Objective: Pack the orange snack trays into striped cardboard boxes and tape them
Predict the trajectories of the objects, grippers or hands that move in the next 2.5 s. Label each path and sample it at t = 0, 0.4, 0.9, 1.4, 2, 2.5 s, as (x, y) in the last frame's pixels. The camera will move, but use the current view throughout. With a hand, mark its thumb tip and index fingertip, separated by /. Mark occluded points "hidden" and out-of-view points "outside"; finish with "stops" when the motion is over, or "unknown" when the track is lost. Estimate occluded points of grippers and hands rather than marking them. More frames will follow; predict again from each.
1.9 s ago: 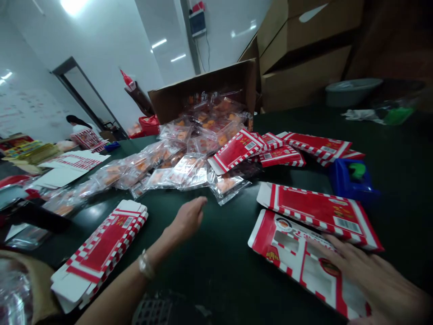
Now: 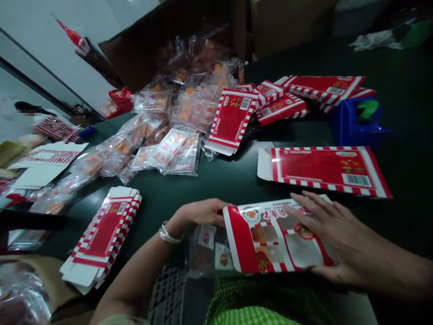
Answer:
red striped cardboard box: (279, 235) (293, 234) (280, 242) (276, 269) (290, 320) (295, 323)
wrapped orange snack tray: (213, 248) (212, 234) hidden hidden hidden hidden
left hand: (234, 227)/(245, 224) (199, 235)/(197, 236) (232, 245)/(236, 226) (241, 238)/(219, 204) (241, 239)/(236, 231) (262, 242)/(257, 243)
right hand: (306, 260)/(281, 211) (326, 252)/(325, 205) (276, 251)/(252, 227) (285, 234)/(287, 195) (298, 246)/(294, 233) (293, 240)/(294, 242)

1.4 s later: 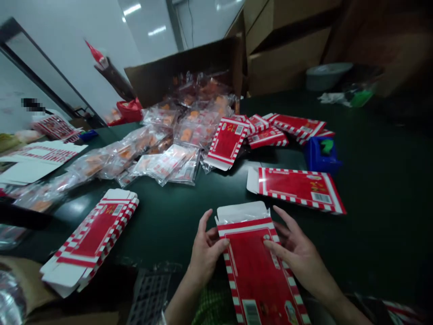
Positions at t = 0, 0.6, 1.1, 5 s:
red striped cardboard box: (258, 269) (268, 311) (270, 308) hidden
left hand: (231, 238)/(213, 212) (230, 242)/(227, 235) (247, 242)/(244, 244) unknown
right hand: (266, 236)/(270, 207) (276, 246)/(274, 237) (271, 239)/(273, 243) (327, 175)/(323, 176)

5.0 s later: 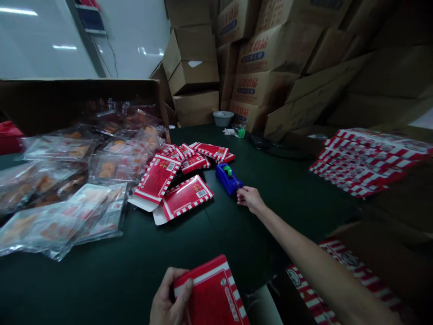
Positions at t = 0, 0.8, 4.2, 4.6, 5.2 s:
red striped cardboard box: hidden (205, 252) hidden (262, 182) (262, 182)
red striped cardboard box: (156, 181) (156, 181) (156, 181) (205, 275) (196, 291)
wrapped orange snack tray: (105, 211) (105, 211) (95, 294) outside outside
right hand: (235, 186)/(234, 187) (223, 291)/(229, 309) (231, 245)/(218, 223) (243, 284)/(214, 246) (235, 277)/(205, 252)

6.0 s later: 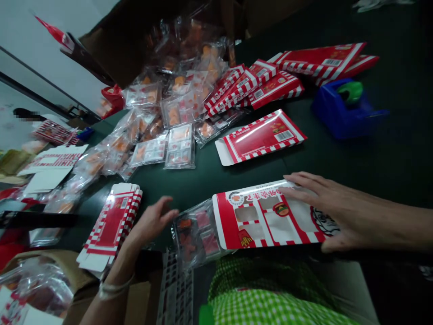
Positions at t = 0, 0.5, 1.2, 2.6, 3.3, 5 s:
red striped cardboard box: (272, 217) (270, 226) (282, 201) (306, 286) outside (295, 235)
wrapped orange snack tray: (198, 233) (210, 241) hidden hidden hidden hidden
left hand: (188, 210)/(187, 204) (205, 214)/(202, 212) (232, 203)/(232, 190) (252, 229)/(247, 232) (294, 243)/(278, 236) (270, 212)/(272, 217)
right hand: (323, 232)/(282, 191) (320, 245)/(280, 196) (274, 215)/(245, 201) (322, 227)/(312, 223) (344, 254)/(359, 252) (355, 112)/(375, 92)

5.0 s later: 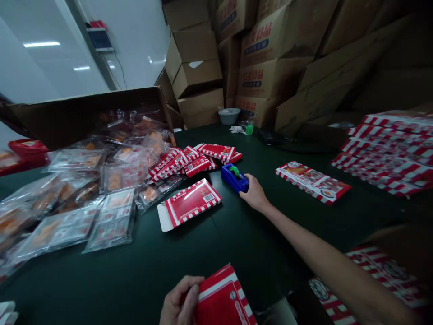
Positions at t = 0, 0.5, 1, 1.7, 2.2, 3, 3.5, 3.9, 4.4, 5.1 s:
red striped cardboard box: (222, 300) (221, 297) (220, 295) (206, 272) (198, 318) (196, 306) (195, 310) (199, 312) outside outside
right hand: (238, 183)/(243, 173) (247, 171)/(246, 172) (243, 183)/(243, 185) (249, 324)/outside (217, 264)/(217, 250) (234, 250)/(236, 235) (226, 264)/(226, 259) (229, 260)/(226, 244) unknown

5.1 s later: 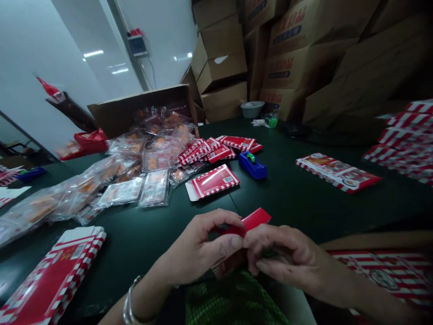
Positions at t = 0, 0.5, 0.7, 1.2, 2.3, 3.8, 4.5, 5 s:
red striped cardboard box: (242, 237) (249, 230) (250, 232) (251, 228) (245, 236) hidden hidden hidden
red striped cardboard box: (212, 182) (212, 182) (212, 182) (212, 182) (212, 182) (216, 181) (223, 187) (232, 221)
wrapped orange snack tray: (155, 188) (155, 188) (155, 188) (155, 188) (155, 188) (155, 188) (158, 190) (161, 234)
left hand: (244, 238)/(249, 234) (234, 220)/(241, 229) (226, 215)/(234, 223) (242, 214)/(237, 218) (237, 210)/(234, 211) (210, 189)/(210, 182) (153, 183)/(153, 184) (163, 216)/(160, 206)
right hand: (257, 263)/(249, 263) (250, 251)/(236, 215) (262, 222)/(272, 179) (250, 209)/(236, 197) (247, 218)/(252, 210) unknown

